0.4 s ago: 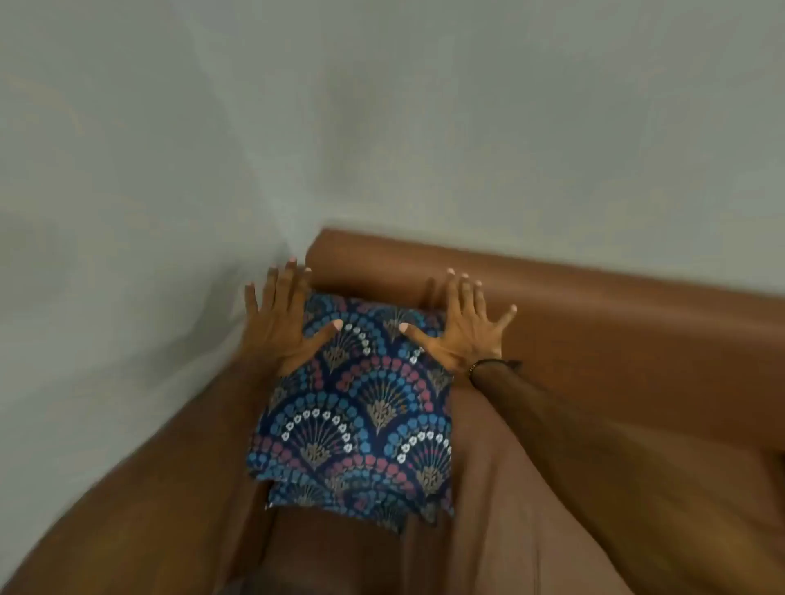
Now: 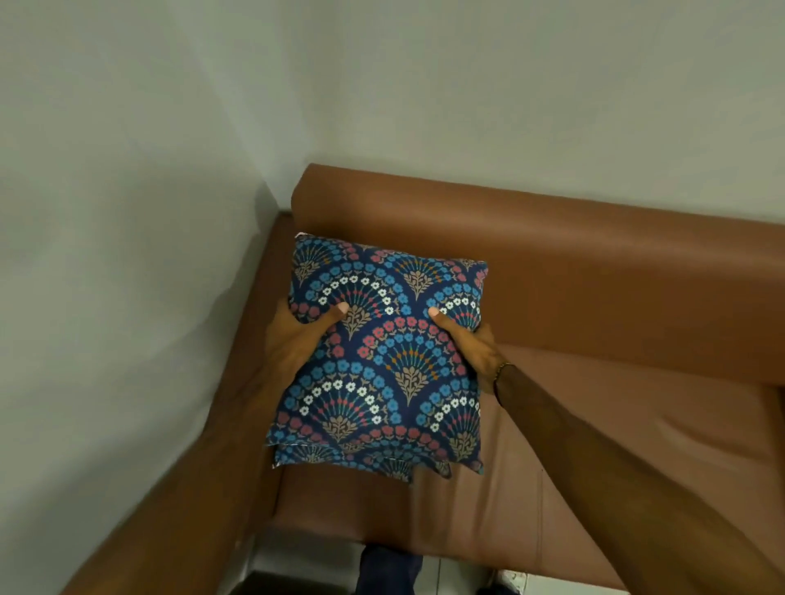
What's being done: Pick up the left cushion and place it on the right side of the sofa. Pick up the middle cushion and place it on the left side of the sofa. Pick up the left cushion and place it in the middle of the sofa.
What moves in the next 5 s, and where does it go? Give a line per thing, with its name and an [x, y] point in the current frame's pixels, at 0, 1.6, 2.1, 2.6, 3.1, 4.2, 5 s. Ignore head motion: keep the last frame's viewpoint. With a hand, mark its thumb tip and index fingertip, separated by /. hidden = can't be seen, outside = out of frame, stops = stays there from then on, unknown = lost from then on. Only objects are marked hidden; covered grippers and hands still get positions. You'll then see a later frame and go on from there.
blue fan-patterned cushion: [380, 350] outside stops
blue fan-patterned cushion: hidden [417, 384] [390, 377] [445, 354] [608, 356] [549, 350] [549, 350]
blue fan-patterned cushion: hidden hidden hidden [327, 399] [327, 399] [372, 385] [372, 305]

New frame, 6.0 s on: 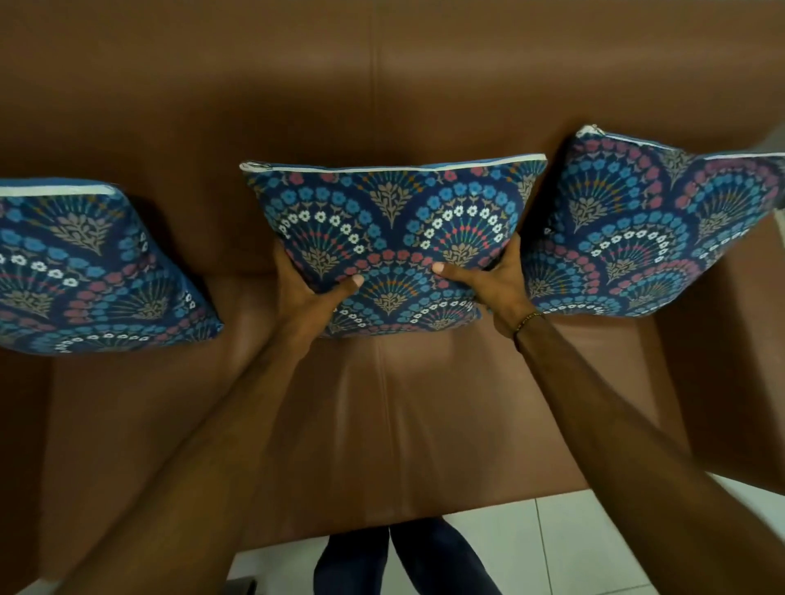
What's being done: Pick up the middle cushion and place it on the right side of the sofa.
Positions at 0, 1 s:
left hand: [357, 282]/[297, 232] [496, 304]/[461, 277]
right hand: [434, 265]/[479, 233] [575, 280]/[618, 250]

